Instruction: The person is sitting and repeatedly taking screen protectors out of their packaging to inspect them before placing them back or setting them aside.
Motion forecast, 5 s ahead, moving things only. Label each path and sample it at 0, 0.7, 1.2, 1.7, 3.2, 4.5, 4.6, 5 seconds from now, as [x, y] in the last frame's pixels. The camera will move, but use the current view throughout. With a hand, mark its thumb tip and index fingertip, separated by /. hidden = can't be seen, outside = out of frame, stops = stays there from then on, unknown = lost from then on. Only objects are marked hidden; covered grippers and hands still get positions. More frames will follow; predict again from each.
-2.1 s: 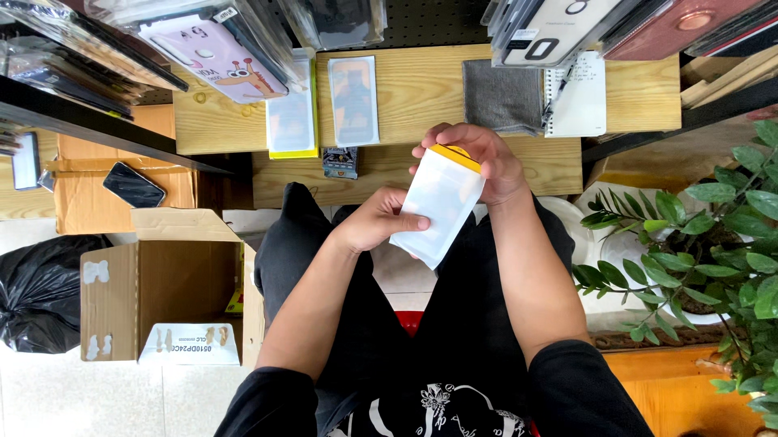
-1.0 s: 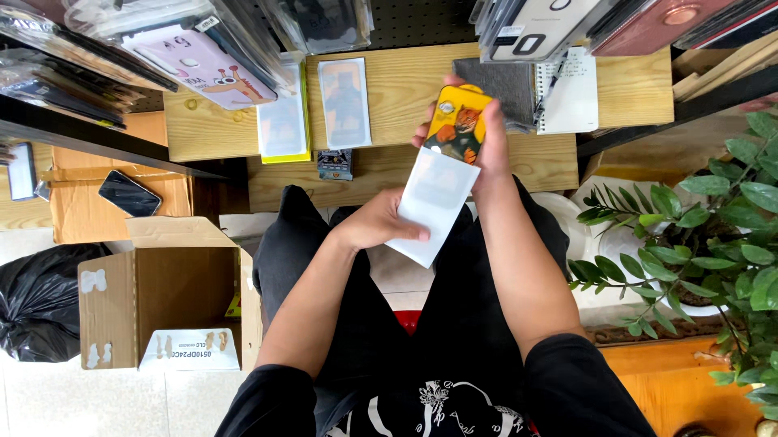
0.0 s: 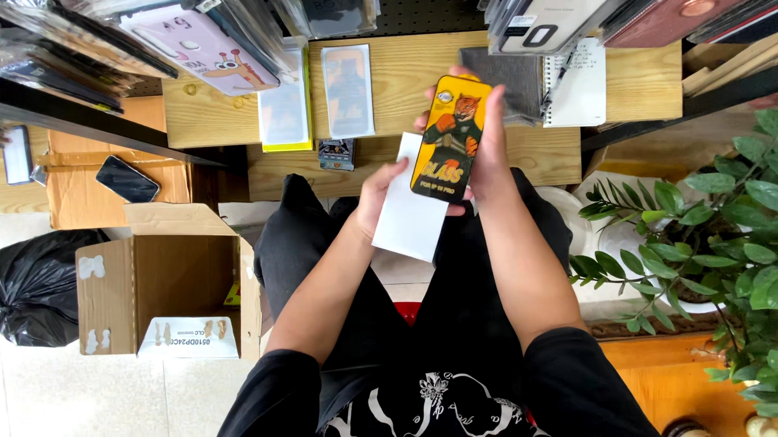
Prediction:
yellow tiger-print screen protector: [451, 137] [405, 172] [382, 169] [376, 166] [362, 163] [344, 152] [349, 157] [378, 173]
white translucent sleeve: [411, 200] [387, 192] [366, 183] [360, 180] [349, 174] [335, 160] [337, 164] [364, 179]
left hand: [409, 162]/[457, 164] [382, 143]/[427, 136] [355, 143]/[383, 103] [345, 139]/[373, 99] [332, 127]/[361, 105] [299, 114]/[327, 90] [306, 116]/[341, 95] [351, 130]/[387, 114]
right hand: [506, 90]/[454, 75] [447, 124]/[416, 104] [409, 154]/[399, 110] [397, 175]/[380, 123] [367, 211]/[346, 159] [363, 242]/[330, 201] [364, 234]/[333, 194] [391, 187]/[370, 133]

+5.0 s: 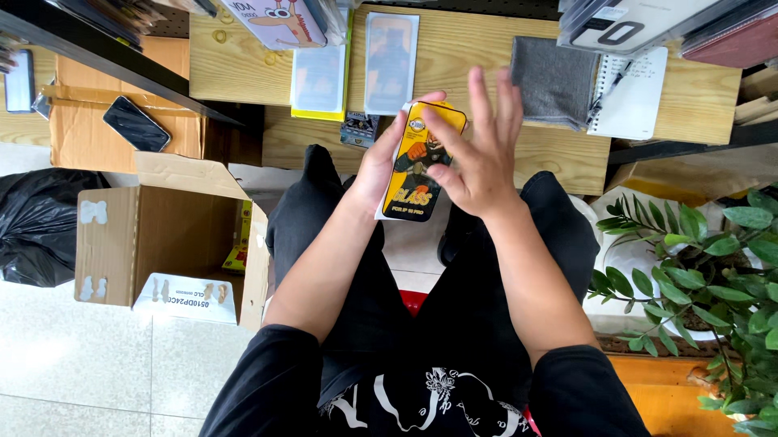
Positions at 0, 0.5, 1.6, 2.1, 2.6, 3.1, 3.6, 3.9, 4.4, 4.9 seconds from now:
yellow tiger-print screen protector: [423, 160] [420, 160] [422, 163] [417, 163] [390, 128] [380, 121] [411, 152] [415, 154] [390, 130] [378, 125]
white translucent sleeve: [407, 165] [407, 169] [411, 167] [407, 166] [386, 137] [376, 131] [405, 157] [408, 159] [385, 138] [377, 133]
left hand: [404, 110]/[443, 99] [399, 110]/[443, 95] [403, 113]/[437, 96] [403, 111]/[436, 95] [356, 82]/[404, 78] [352, 83]/[394, 66] [391, 102]/[416, 80] [395, 106]/[423, 86] [363, 88]/[380, 68] [343, 90]/[351, 77]
right hand: [433, 178]/[420, 116] [408, 193]/[389, 140] [479, 162]/[461, 99] [475, 169]/[458, 106] [440, 199]/[407, 144] [440, 213]/[402, 169] [458, 164]/[441, 110] [454, 150]/[454, 94] [442, 189]/[412, 143] [444, 198]/[413, 164]

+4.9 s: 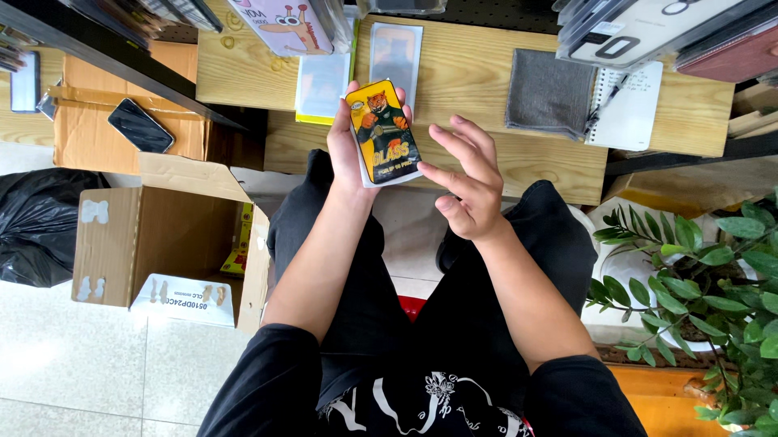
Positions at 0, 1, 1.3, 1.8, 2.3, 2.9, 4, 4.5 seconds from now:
yellow tiger-print screen protector: [382, 131] [388, 138] [389, 137] [389, 136] [401, 143] [446, 171] [451, 156] [457, 164]
white translucent sleeve: [381, 140] [391, 150] [393, 152] [394, 152] [395, 156] [427, 165] [428, 159] [420, 156]
left hand: [348, 97]/[356, 84] [345, 104]/[358, 96] [349, 105]/[363, 98] [344, 103]/[362, 98] [369, 98]/[373, 88] [461, 166]/[450, 114] [468, 184]/[424, 94] [459, 168]/[425, 93]
right hand: [446, 203]/[415, 169] [407, 220]/[386, 180] [409, 218]/[387, 178] [420, 216]/[397, 175] [428, 208]/[400, 169] [473, 170]/[443, 121] [468, 162]/[452, 102] [494, 128]/[459, 90]

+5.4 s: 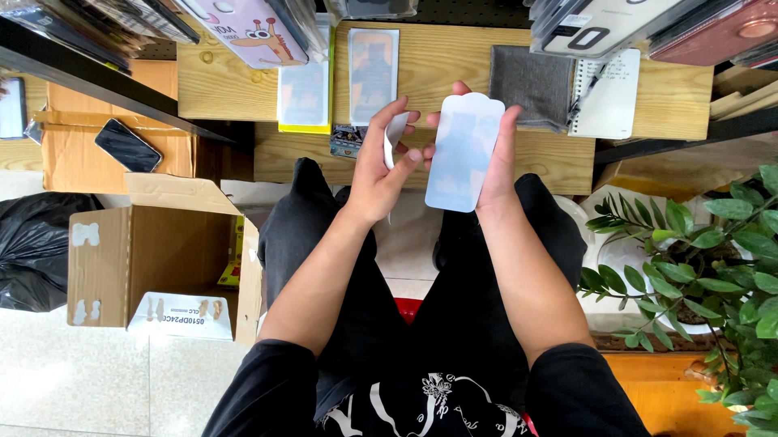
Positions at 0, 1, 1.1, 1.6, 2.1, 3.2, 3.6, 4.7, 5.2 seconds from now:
yellow tiger-print screen protector: [463, 152] [465, 151] [466, 151] [464, 150] [465, 150] [465, 150] [464, 151] [421, 148] [376, 119]
white translucent sleeve: [391, 155] [398, 160] [398, 160] [398, 159] [399, 158] [399, 158] [398, 159] [410, 199] [373, 176]
left hand: [417, 150]/[400, 97] [432, 156]/[428, 123] [432, 157]/[429, 123] [430, 155]/[429, 119] [432, 155]/[428, 121] [431, 153]/[427, 121] [430, 155]/[430, 119] [392, 129]/[429, 112] [342, 104]/[397, 99]
right hand: [524, 110]/[454, 84] [523, 111]/[455, 92] [519, 113]/[452, 91] [525, 110]/[452, 85] [521, 107]/[454, 90] [518, 107]/[451, 92] [522, 114]/[450, 89] [442, 157]/[440, 97] [372, 232]/[350, 190]

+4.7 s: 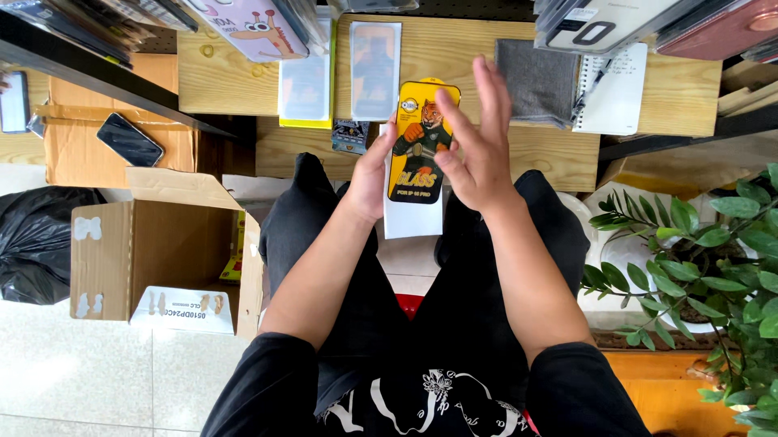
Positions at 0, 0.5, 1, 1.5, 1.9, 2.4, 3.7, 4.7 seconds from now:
yellow tiger-print screen protector: [423, 142] [377, 113] [417, 144] [423, 152] [420, 147] [448, 174] [520, 131] [487, 123]
white translucent sleeve: [411, 194] [374, 171] [400, 191] [405, 196] [401, 194] [412, 214] [424, 202] [432, 206]
left hand: [394, 122]/[431, 106] [343, 97]/[399, 92] [389, 118]/[421, 98] [408, 134]/[438, 114] [395, 131]/[429, 105] [419, 153]/[456, 148] [440, 174]/[440, 136] [446, 162]/[438, 136]
right hand: [444, 151]/[443, 91] [373, 227]/[350, 185] [424, 176]/[404, 124] [426, 169]/[420, 104] [454, 140]/[464, 78] [493, 165]/[455, 91] [597, 93]/[534, 66] [554, 91]/[515, 58]

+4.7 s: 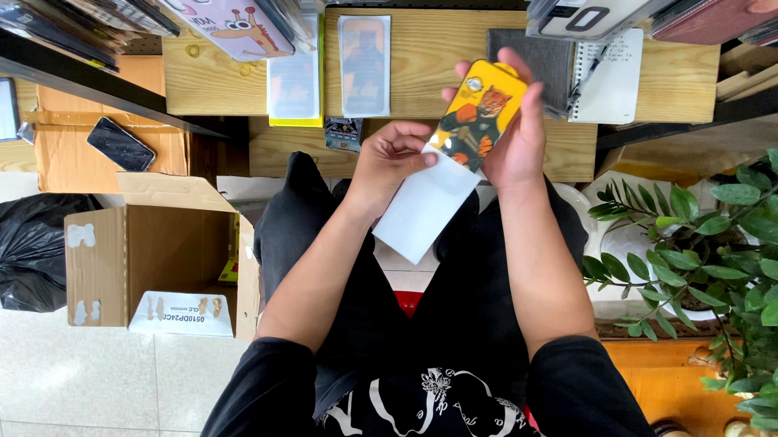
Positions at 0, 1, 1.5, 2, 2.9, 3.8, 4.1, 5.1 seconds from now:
white translucent sleeve: [425, 205] [412, 128] [415, 137] [416, 138] [412, 144] [415, 102] [357, 89] [301, 63]
left hand: [438, 160]/[430, 134] [399, 131]/[380, 104] [393, 135]/[364, 109] [392, 137]/[363, 125] [393, 151]/[382, 135] [383, 115]/[371, 100] [345, 98]/[329, 88] [319, 76]/[279, 62]
right hand: [544, 86]/[505, 53] [434, 122]/[448, 126] [431, 130]/[465, 124] [429, 134]/[469, 120] [449, 143]/[443, 119] [441, 112]/[438, 99] [434, 109]/[436, 101] [430, 132]/[426, 127]

